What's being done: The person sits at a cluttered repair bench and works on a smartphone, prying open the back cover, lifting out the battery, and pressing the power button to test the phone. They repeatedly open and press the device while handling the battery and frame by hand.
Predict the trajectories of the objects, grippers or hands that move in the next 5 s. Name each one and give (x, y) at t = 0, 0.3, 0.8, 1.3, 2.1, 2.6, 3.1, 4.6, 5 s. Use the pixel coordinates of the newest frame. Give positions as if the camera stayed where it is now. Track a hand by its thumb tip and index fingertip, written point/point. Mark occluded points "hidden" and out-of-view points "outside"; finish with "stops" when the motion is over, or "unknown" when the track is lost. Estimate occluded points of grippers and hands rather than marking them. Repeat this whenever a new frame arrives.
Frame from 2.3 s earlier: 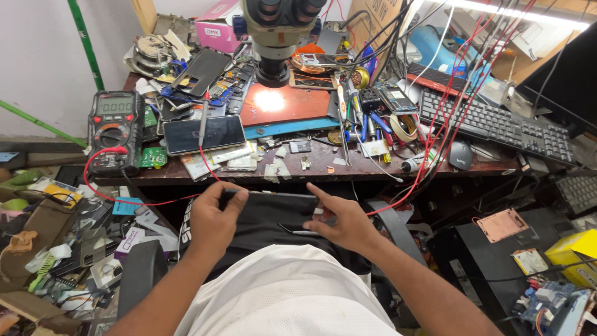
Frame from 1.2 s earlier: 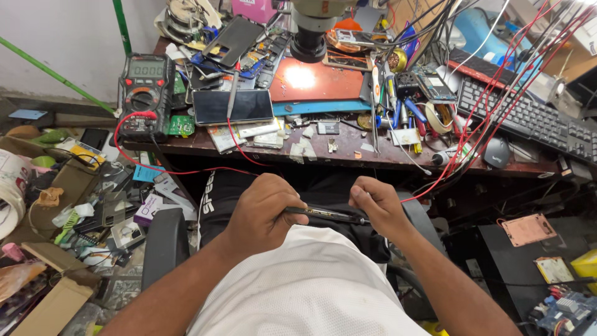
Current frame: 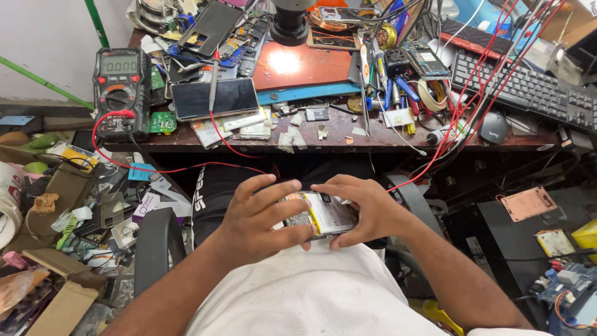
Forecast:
black smartphone with exposed battery: (319, 215) (321, 201) (313, 200) (329, 184) (319, 183) stops
red power cable with white plug: (394, 189) (395, 186) (346, 202) (390, 192) (384, 194) stops
left hand: (315, 243)/(305, 231) (314, 237)/(276, 155) (324, 246)/(311, 170) (324, 223)/(314, 166) (317, 206)/(307, 171) stops
right hand: (333, 250)/(315, 187) (329, 235)/(325, 174) (326, 239)/(319, 181) (358, 190)/(321, 195) (344, 180)/(317, 189) (341, 180)/(316, 187) (342, 182)/(316, 196) stops

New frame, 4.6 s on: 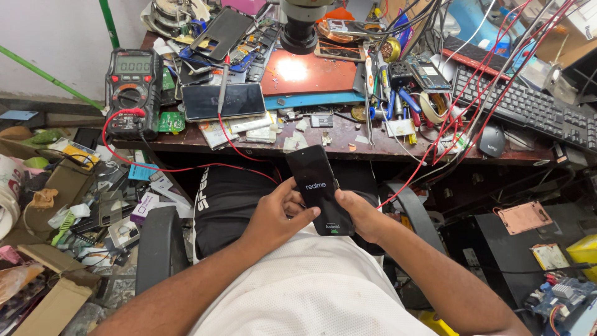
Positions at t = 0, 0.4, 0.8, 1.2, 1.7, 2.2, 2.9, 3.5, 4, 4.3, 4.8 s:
black smartphone with exposed battery: (319, 190) (319, 190) (318, 195) (316, 199) (316, 200) (317, 200) (313, 201) (316, 199) (332, 183) stops
left hand: (316, 212)/(310, 178) (317, 215)/(309, 177) (319, 212)/(309, 183) (316, 204)/(306, 197) (307, 193)/(299, 203) (305, 192)/(299, 203) (318, 207)/(307, 192) (306, 199)/(300, 197) (308, 196)/(300, 188) (300, 202)/(301, 200) (294, 200)/(294, 203)
right hand: (340, 191)/(317, 204) (341, 190)/(317, 204) (342, 200)/(319, 210) (339, 208)/(317, 214) (338, 209)/(309, 217) (340, 208)/(309, 215) (335, 211)/(313, 212) (340, 204)/(308, 209) (361, 184)/(320, 187) stops

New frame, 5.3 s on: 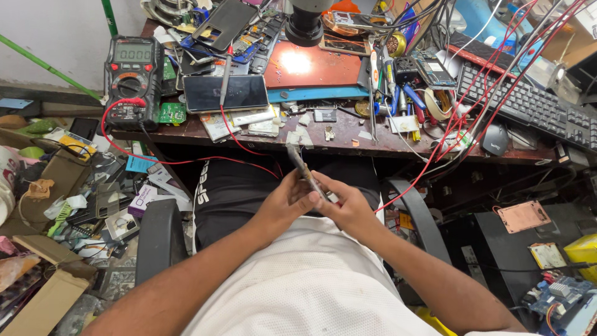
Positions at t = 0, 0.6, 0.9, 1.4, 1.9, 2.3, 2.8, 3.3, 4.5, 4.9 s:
black smartphone with exposed battery: (309, 175) (302, 194) (313, 201) (319, 200) (319, 200) (318, 199) (261, 163) (265, 164) (272, 172) (278, 175)
red power cable with white plug: (332, 197) (356, 188) (352, 188) (358, 195) (355, 192) (354, 191) (323, 196) (317, 200) (322, 198) (329, 203)
left hand: (317, 197)/(310, 170) (310, 216)/(316, 191) (315, 231)/(324, 193) (319, 232)/(325, 190) (319, 235)/(323, 189) (315, 231)/(322, 195) (276, 176)/(277, 151) (284, 181)/(283, 150) (273, 190)/(278, 156) (281, 198)/(286, 166)
right hand: (314, 202)/(315, 176) (326, 191)/(329, 179) (329, 188)/(334, 183) (334, 194)/(336, 189) (332, 194)/(335, 191) (337, 192)/(343, 189) (324, 200)/(316, 197) (321, 203)/(310, 209) (311, 209)/(317, 163) (302, 222)/(315, 161)

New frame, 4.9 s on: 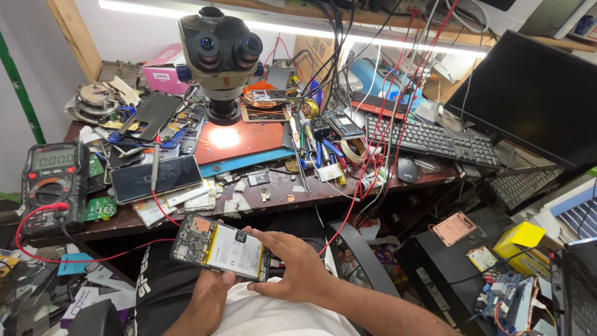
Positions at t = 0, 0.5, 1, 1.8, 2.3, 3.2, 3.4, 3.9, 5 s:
black smartphone with exposed battery: (222, 248) (231, 246) (237, 245) (236, 242) (236, 239) (237, 240) (228, 235) (215, 232) (220, 232)
red power cable with white plug: (275, 264) (285, 264) (282, 265) (281, 265) (280, 264) (281, 264) (275, 253) (265, 237) (269, 241)
left hand: (228, 271)/(231, 236) (253, 271)/(222, 226) (254, 272)/(227, 226) (254, 269)/(225, 221) (256, 265)/(226, 216) (256, 266)/(233, 223) (249, 257)/(217, 216) (236, 248)/(203, 218) (242, 251)/(210, 216)
right hand: (253, 291)/(254, 227) (266, 290)/(253, 234) (266, 293)/(250, 245) (266, 291)/(249, 242) (264, 287)/(249, 238) (265, 291)/(250, 236) (267, 284)/(256, 218) (265, 251)/(263, 230) (269, 249)/(269, 238)

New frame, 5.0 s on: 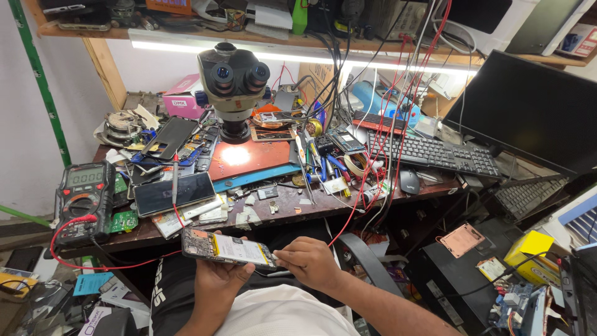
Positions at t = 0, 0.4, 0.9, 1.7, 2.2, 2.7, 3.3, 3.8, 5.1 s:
black smartphone with exposed battery: (230, 249) (234, 250) (244, 259) (254, 263) (254, 263) (256, 261) (257, 261) (257, 264) (250, 267)
red power cable with white plug: (277, 257) (277, 257) (289, 273) (292, 281) (292, 284) (296, 287) (297, 282) (297, 285) (291, 286)
left hand: (251, 267)/(221, 234) (254, 270)/(225, 234) (266, 279)/(235, 237) (275, 292)/(249, 239) (275, 292)/(249, 239) (277, 293)/(249, 237) (272, 287)/(247, 236) (271, 287)/(249, 240) (267, 283)/(242, 246)
right hand: (277, 264)/(277, 254) (279, 264)/(275, 253) (271, 295)/(263, 240) (277, 304)/(262, 250) (278, 304)/(261, 249) (280, 303)/(263, 249) (280, 301)/(265, 248) (281, 305)/(265, 250) (275, 310)/(257, 255)

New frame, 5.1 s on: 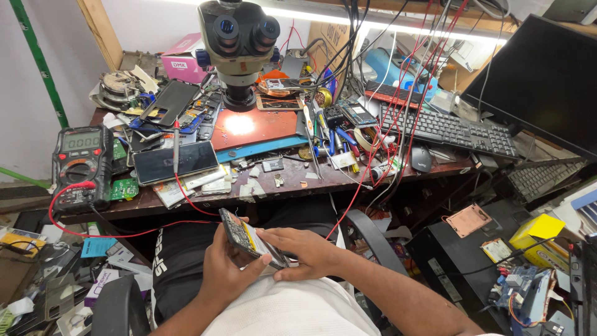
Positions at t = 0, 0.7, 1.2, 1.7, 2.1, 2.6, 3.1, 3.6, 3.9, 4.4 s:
black smartphone with exposed battery: (252, 240) (252, 239) (253, 240) (253, 240) (253, 240) (253, 240) (254, 240) (257, 246) (270, 274) (281, 304)
red power cable with white plug: (292, 260) (292, 261) (292, 261) (293, 261) (293, 261) (293, 260) (294, 260) (296, 262) (331, 243) (333, 251)
left hand: (269, 256)/(244, 219) (267, 255)/(244, 222) (267, 255)/(245, 222) (268, 256)/(246, 223) (268, 256)/(246, 222) (268, 256)/(246, 221) (268, 256)/(246, 221) (274, 272)/(250, 224) (287, 307)/(267, 241) outside/(279, 260)
right hand: (276, 282)/(259, 228) (275, 281)/(258, 229) (276, 283)/(259, 230) (276, 283)/(259, 229) (275, 283)/(259, 230) (276, 282)/(260, 229) (276, 282)/(260, 229) (286, 283)/(263, 228) (299, 296)/(274, 234) (310, 331)/(281, 271)

